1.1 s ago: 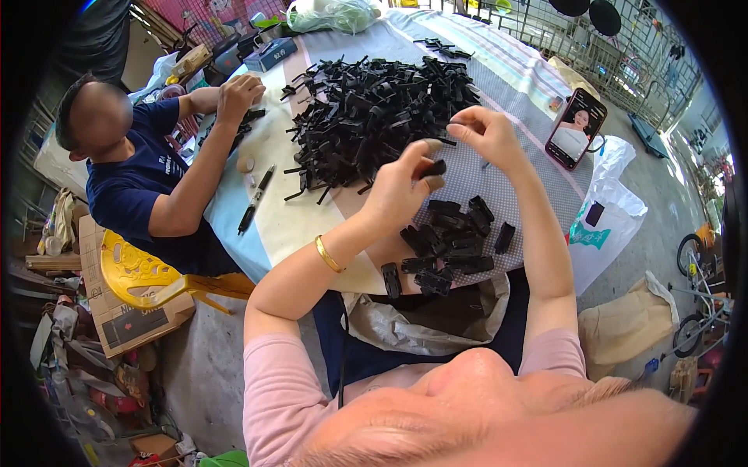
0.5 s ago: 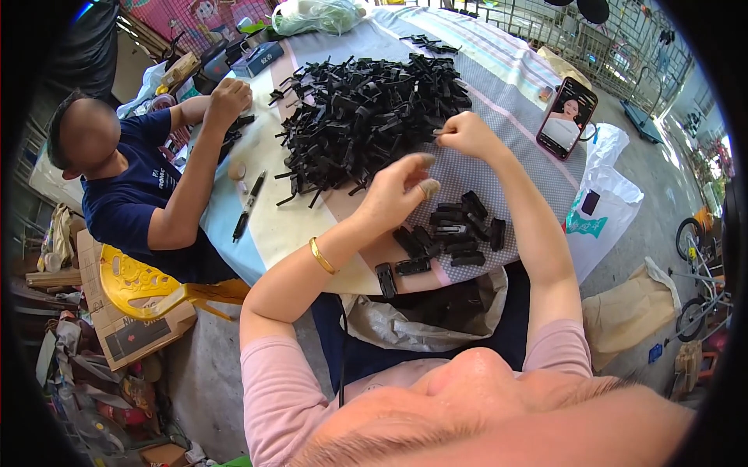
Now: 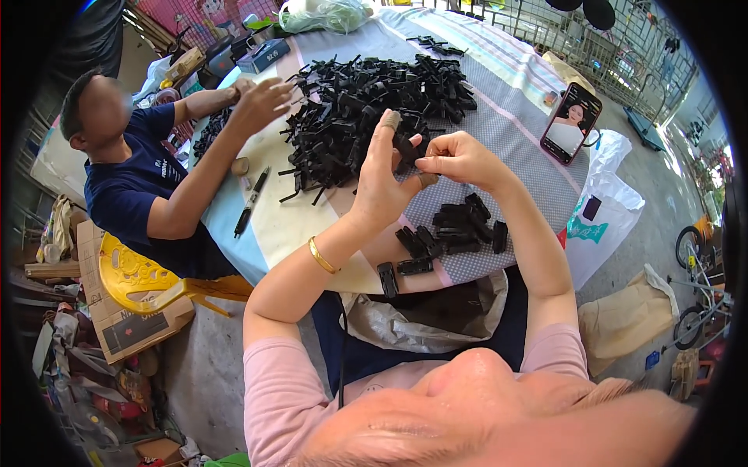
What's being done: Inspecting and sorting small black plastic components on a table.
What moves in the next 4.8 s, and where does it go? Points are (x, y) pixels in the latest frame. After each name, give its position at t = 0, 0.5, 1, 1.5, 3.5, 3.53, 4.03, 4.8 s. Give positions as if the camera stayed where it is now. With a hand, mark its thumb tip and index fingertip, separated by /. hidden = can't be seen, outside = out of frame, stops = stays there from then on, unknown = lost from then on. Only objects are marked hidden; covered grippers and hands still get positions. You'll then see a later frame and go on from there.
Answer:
black plastic component: (406, 152) (391, 131) (422, 151) (402, 146) (407, 152) (406, 152) (447, 207) hidden
thin metal tool: (436, 139) (418, 146) (414, 146) (411, 147) hidden hidden (446, 131) hidden
left hand: (427, 177)/(397, 116) (402, 147)/(385, 111) (422, 172)/(417, 133) (410, 158)/(406, 135) (405, 161)/(404, 146) (403, 160)/(402, 146) (448, 215)/(455, 197) (423, 161)/(421, 144)
right hand: (417, 164)/(426, 171) (428, 143)/(418, 152) (416, 151)/(418, 153) (418, 147)/(407, 152) (419, 156)/(418, 161) (418, 158)/(417, 162) (447, 134)/(444, 126) (462, 110)/(462, 100)

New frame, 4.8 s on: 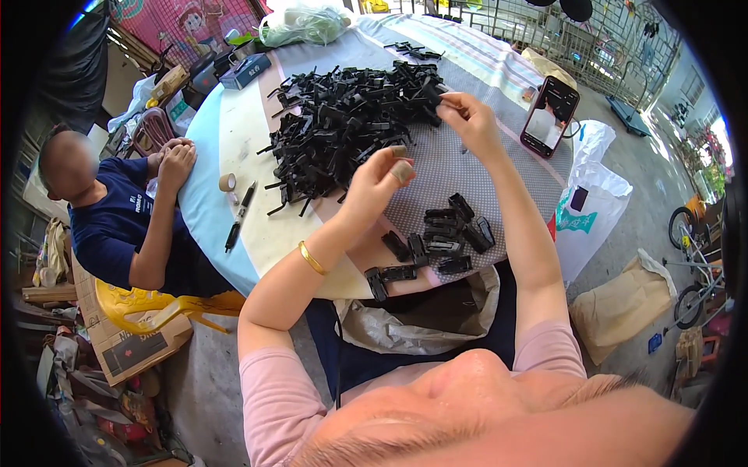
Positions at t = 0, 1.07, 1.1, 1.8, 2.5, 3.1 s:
black plastic component: (431, 100) (389, 149) (389, 149) (370, 147) (382, 155) (390, 161)
left hand: (404, 166)/(402, 149) (392, 165)/(384, 147) (392, 165)/(384, 147) (363, 143)/(369, 125) (394, 167)/(388, 143) (401, 176)/(393, 154)
right hand: (440, 113)/(440, 103) (400, 156)/(397, 162) (400, 155)/(397, 162) (401, 158)/(405, 147) (398, 153)/(394, 162) (402, 143)/(402, 149)

